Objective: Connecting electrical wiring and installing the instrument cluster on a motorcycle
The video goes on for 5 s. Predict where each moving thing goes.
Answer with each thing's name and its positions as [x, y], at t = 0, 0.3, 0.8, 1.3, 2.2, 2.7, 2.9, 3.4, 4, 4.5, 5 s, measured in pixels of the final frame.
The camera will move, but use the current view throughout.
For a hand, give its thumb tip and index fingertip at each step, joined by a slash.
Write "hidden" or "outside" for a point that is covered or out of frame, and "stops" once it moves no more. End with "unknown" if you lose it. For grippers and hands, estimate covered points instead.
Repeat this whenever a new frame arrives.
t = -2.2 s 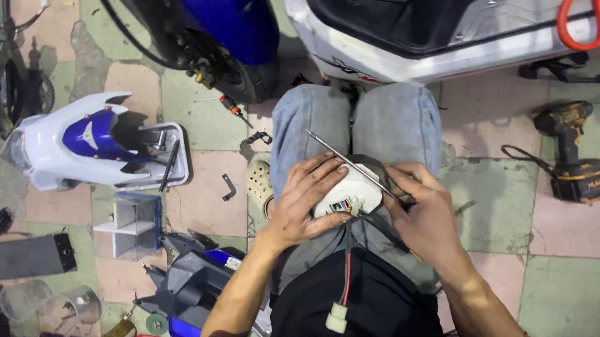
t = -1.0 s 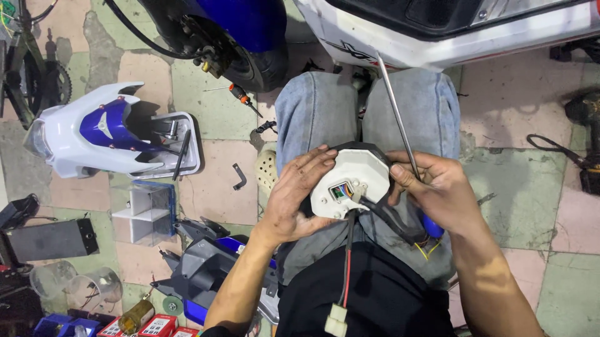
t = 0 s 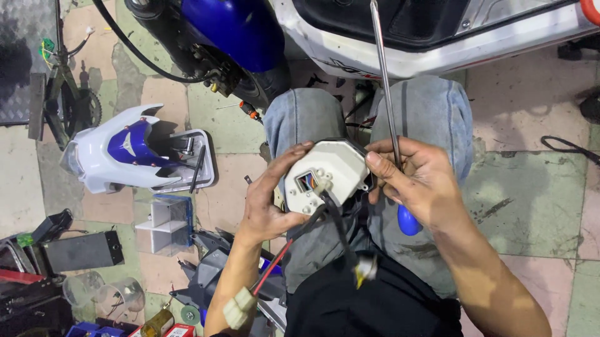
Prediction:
white instrument cluster with wires: [323, 177] [331, 178] [347, 178] [341, 166] [325, 157] [305, 172] [306, 171] [309, 168] [305, 170] [300, 176] [335, 186]
black instrument cluster housing: [357, 154] [360, 151] [321, 142] [321, 199] [294, 173] [325, 143] [324, 143] [329, 145] [323, 148] [271, 188] [314, 222]
long blue-handled screwdriver: [392, 126] [393, 131] [418, 143] [386, 159] [379, 156] [352, 174] [351, 172] [347, 162] [345, 167] [344, 161] [391, 156]
left hand: [321, 213]/[301, 154] [327, 216]/[310, 157] [314, 212]/[318, 137] [314, 158]/[338, 135] [333, 207]/[317, 191] [303, 205]/[296, 198] [308, 205]/[298, 198] [315, 200]/[308, 200] [300, 199]/[299, 197] [254, 221]/[260, 234] [283, 219]/[274, 173]
right hand: [367, 156]/[363, 153] [374, 163]/[366, 153] [384, 198]/[387, 153] [357, 205]/[352, 141] [339, 195]/[351, 134] [307, 211]/[340, 147] [307, 211]/[336, 147] [319, 206]/[337, 146] [318, 209]/[330, 146] [316, 208]/[328, 144] [378, 212]/[368, 166]

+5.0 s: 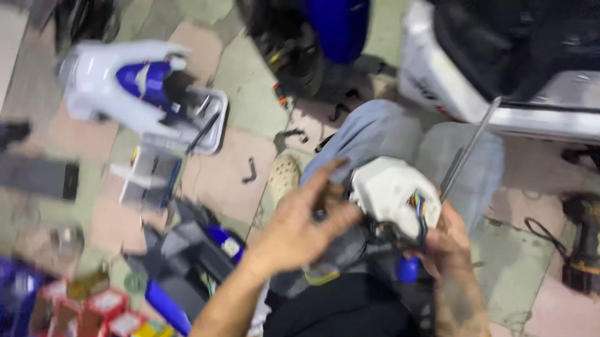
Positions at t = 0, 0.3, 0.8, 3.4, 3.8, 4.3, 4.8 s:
white instrument cluster with wires: [396, 195] [433, 185] [421, 160] [421, 160] [421, 160] [428, 161] [431, 160]
black instrument cluster housing: [369, 223] [402, 209] [424, 190] [424, 190] [424, 190] [416, 185] [415, 183]
long blue-handled screwdriver: [448, 185] [478, 221] [480, 162] outside outside [581, 271] [581, 257]
small screw: hidden hidden hidden [416, 243] [434, 245] [453, 192] [453, 186]
left hand: [356, 209]/[346, 161] [422, 187]/[399, 158] [407, 130]/[388, 92] [418, 245]/[420, 242] [410, 232]/[408, 215] [414, 193]/[430, 133] [418, 193]/[433, 134]
right hand: [425, 233]/[412, 188] [460, 216]/[453, 173] [450, 189]/[463, 167] [572, 314]/[520, 329] outside/[533, 332] [563, 253]/[550, 280] [542, 227]/[519, 239]

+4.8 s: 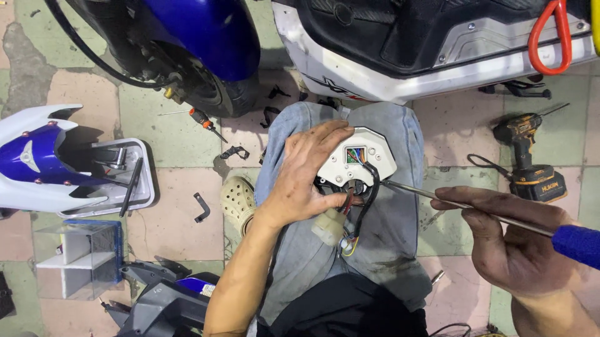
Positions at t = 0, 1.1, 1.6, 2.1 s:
white instrument cluster with wires: [356, 157] [354, 161] [354, 163] [322, 253]
black instrument cluster housing: [347, 191] [342, 198] [342, 199] [310, 294]
long blue-handled screwdriver: [511, 221] [485, 223] [488, 209] [462, 225]
left hand: [352, 201]/[349, 132] [351, 207]/[346, 134] [356, 209]/[347, 136] outside/[327, 214]
right hand: [471, 201]/[457, 216] [420, 206]/[418, 213] [418, 195]/[421, 198] [412, 214]/[397, 194]

